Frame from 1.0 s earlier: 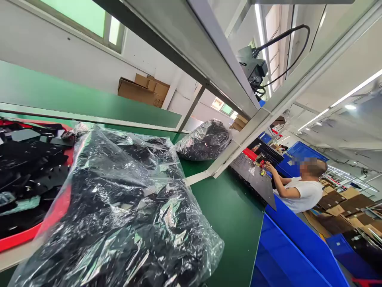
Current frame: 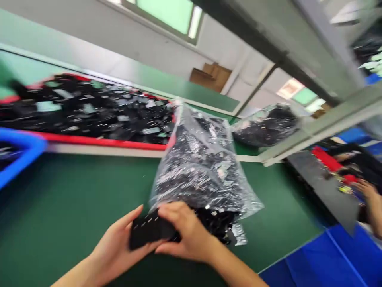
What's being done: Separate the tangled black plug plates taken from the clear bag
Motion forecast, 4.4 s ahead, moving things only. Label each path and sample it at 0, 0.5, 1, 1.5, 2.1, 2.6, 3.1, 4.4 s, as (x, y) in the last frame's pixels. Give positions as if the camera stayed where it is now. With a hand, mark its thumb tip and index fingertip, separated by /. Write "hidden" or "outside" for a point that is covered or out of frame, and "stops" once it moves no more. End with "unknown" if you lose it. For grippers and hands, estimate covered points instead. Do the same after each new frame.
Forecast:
bunch of black plug plates: (152, 230) (154, 235) (156, 235) (156, 237) (157, 236) (157, 238) (157, 240) (121, 196)
left hand: (154, 204)/(166, 205) (144, 206)/(174, 214) (143, 205)/(175, 213) (140, 206)/(176, 214) (142, 205)/(178, 214) (138, 205)/(178, 215) (137, 206)/(178, 215) (89, 177)/(139, 179)
right hand: (152, 263)/(156, 216) (165, 244)/(165, 213) (166, 247)/(168, 210) (166, 251)/(167, 212) (167, 252)/(171, 211) (167, 251)/(168, 213) (166, 256)/(168, 215) (186, 235)/(177, 241)

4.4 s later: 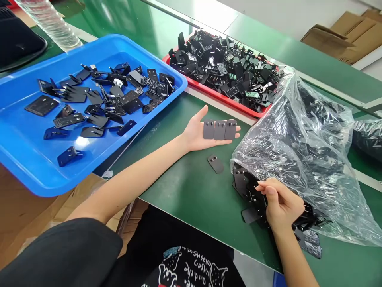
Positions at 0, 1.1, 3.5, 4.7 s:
left hand: (208, 106)/(235, 123) (209, 106)/(237, 121) (240, 169)/(253, 166) (245, 166)/(272, 154)
right hand: (266, 187)/(258, 185) (262, 187)/(254, 186) (281, 226)/(305, 212) (272, 173)/(296, 146)

